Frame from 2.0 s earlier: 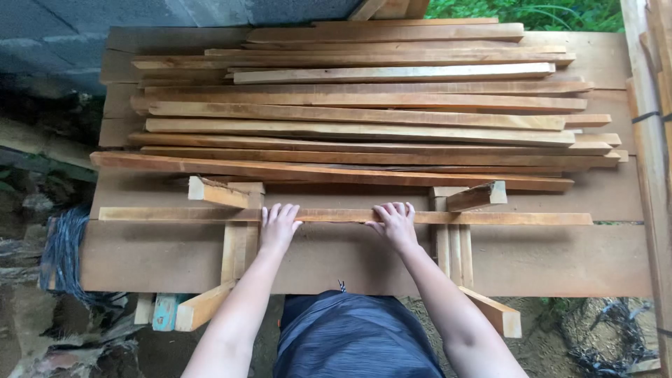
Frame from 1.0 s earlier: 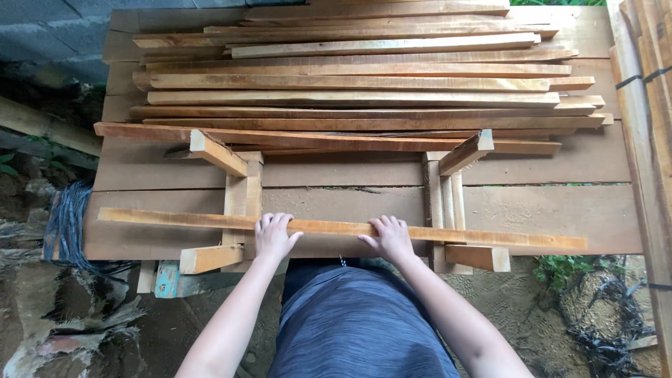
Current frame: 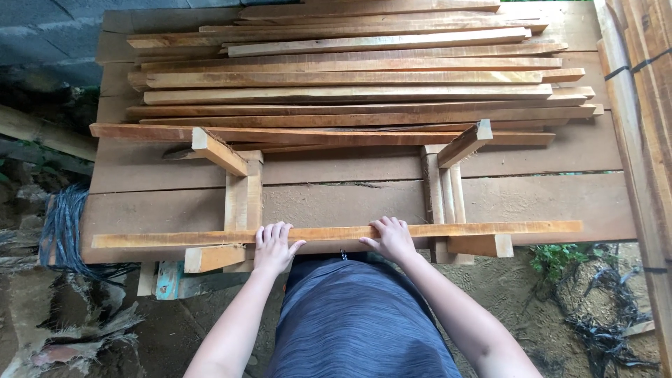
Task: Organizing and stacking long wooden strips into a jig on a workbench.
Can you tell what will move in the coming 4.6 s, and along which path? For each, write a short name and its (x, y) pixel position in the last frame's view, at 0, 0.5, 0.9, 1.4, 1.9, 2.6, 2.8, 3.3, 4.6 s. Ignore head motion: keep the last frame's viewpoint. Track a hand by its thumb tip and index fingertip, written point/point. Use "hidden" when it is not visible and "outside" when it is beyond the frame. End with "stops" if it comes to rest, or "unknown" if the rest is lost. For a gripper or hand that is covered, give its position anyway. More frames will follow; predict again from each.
long reddish wooden strip: (323, 135) (323, 135) (323, 135) (337, 144) (343, 109) (349, 203) (339, 210) (338, 224) (339, 226)
left hand: (302, 241)/(291, 228) (304, 245)/(292, 231) (314, 222)/(302, 223) (295, 153)/(295, 148) (292, 121)/(290, 107) (288, 215)/(293, 201) (294, 219)/(294, 207) (317, 244)/(299, 217) (315, 242)/(294, 215)
right hand: (362, 241)/(371, 227) (364, 237)/(373, 230) (380, 189)/(385, 175) (395, 163)/(399, 143) (409, 124)/(418, 111) (387, 208)/(399, 196) (378, 215)/(388, 200) (378, 226)/(389, 218) (352, 230)/(360, 221)

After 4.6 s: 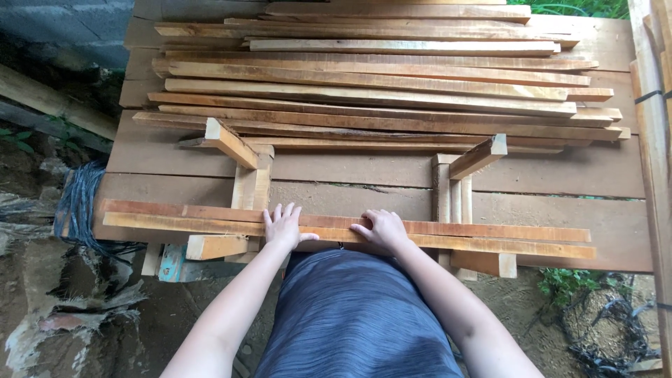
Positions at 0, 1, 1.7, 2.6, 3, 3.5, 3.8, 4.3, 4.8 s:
shorter yellowish wooden strip: (368, 80) (368, 80) (368, 80) (368, 80) (368, 80) (370, 98) (366, 79) (352, 195) (347, 187)
long orange-tan wooden strip: (378, 110) (378, 110) (378, 110) (369, 124) stops
left hand: (317, 236)/(299, 207) (317, 236)/(301, 213) (327, 185)/(322, 166) (317, 145)/(320, 132) (330, 107)/(324, 92) (313, 110)/(313, 97) (312, 97)/(311, 74) (303, 211)/(298, 197) (317, 197)/(309, 177)
right hand: (355, 228)/(364, 220) (356, 234)/(370, 222) (375, 168)/(386, 160) (397, 141)/(402, 123) (398, 108)/(406, 93) (401, 114)/(406, 97) (420, 104)/(427, 82) (407, 207)/(406, 189) (383, 198)/(390, 187)

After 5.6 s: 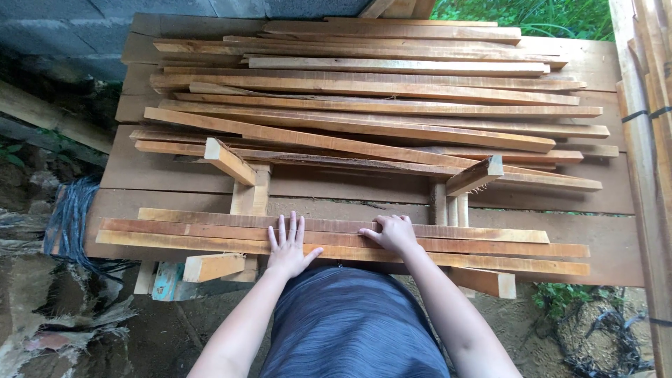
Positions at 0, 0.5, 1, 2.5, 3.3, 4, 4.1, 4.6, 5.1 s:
shorter yellowish wooden strip: (342, 226) (348, 224) (355, 226) (359, 226) (360, 225) (358, 225) stops
right hand: (363, 231)/(374, 226) (368, 230)/(380, 224) (373, 231)/(384, 226) (368, 233)/(378, 224) (367, 230)/(382, 221) (366, 232)/(381, 223) (366, 231)/(382, 222) (368, 226)/(380, 213) (369, 227)/(376, 218)

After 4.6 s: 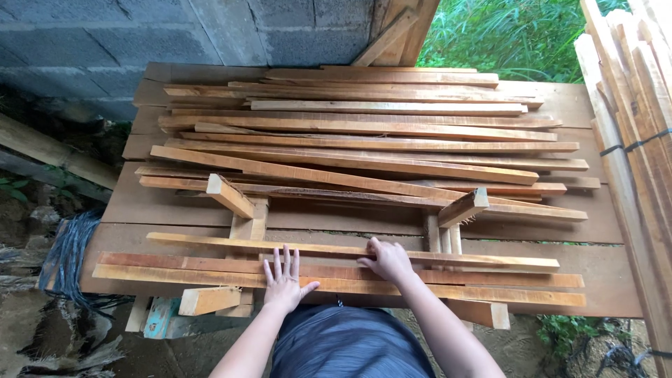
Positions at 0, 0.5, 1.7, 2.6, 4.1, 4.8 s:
long reddish wooden strip: (339, 272) (339, 272) (339, 272) (339, 272) (344, 272) (346, 256)
shorter yellowish wooden strip: (351, 252) (348, 255) (348, 257) (349, 256) (364, 256) (349, 278)
left hand: (318, 283)/(295, 249) (320, 281)/(295, 248) (316, 281)/(295, 248) (285, 280)/(299, 252) (314, 261)/(313, 245) (311, 283)/(310, 267)
right hand: (359, 261)/(371, 247) (360, 261)/(367, 252) (344, 288)/(356, 251) (382, 294)/(366, 266) (378, 267)/(382, 249) (375, 290)/(377, 274)

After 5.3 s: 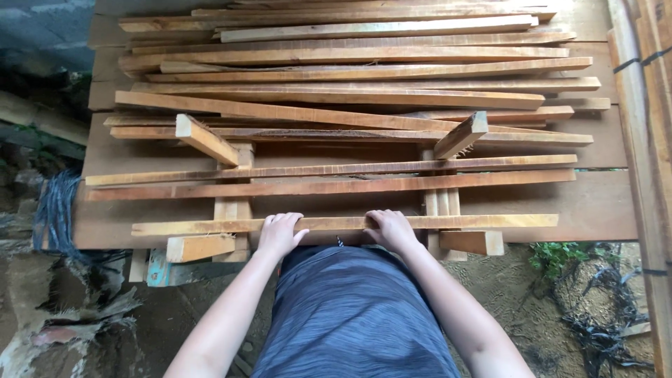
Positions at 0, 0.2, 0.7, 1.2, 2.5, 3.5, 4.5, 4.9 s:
golden wooden strip with saw marks: (332, 169) (332, 169) (332, 169) (332, 169) (332, 169) (325, 173) (329, 199) (334, 195)
long reddish wooden strip: (332, 186) (332, 186) (332, 186) (332, 198) (334, 206) (327, 214) (336, 213) (336, 213)
left hand: (304, 233)/(300, 217) (302, 234)/(298, 218) (304, 233)/(301, 216) (316, 226)/(295, 190) (308, 227)/(290, 194) (307, 232)/(292, 207) unknown
right hand: (368, 232)/(367, 216) (368, 234)/(367, 218) (357, 211)/(363, 192) (352, 210)/(361, 192) (352, 215)/(362, 201) (337, 193)/(348, 166) (342, 203)/(350, 195) (341, 198)/(348, 184)

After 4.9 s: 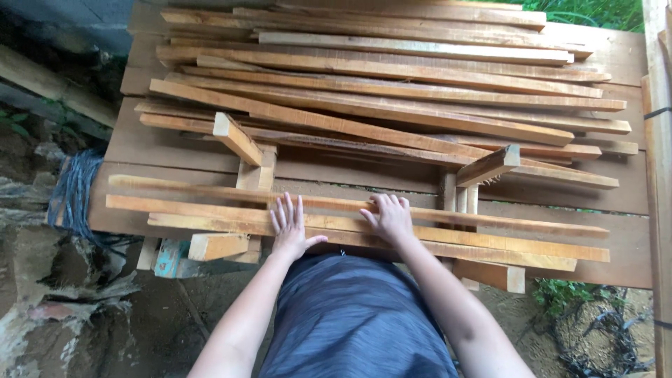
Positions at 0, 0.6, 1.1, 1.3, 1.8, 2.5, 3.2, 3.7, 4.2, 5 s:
long orange-tan wooden strip: (378, 132) (378, 132) (378, 132) (378, 132) (378, 132) (378, 107) (363, 184) (360, 206) stops
left hand: (329, 236)/(299, 194) (327, 237)/(304, 197) (326, 237)/(305, 200) (328, 234)/(308, 203) (352, 149)/(341, 124) (325, 111)/(327, 93) (313, 190)/(311, 174) (325, 215)/(312, 193) stops
right hand: (362, 212)/(371, 198) (354, 216)/(364, 207) (353, 221)/(376, 222) (358, 220)/(382, 221) (417, 141)/(427, 130) (427, 125)/(440, 107) (394, 198)/(400, 180) (386, 217)/(395, 202) stops

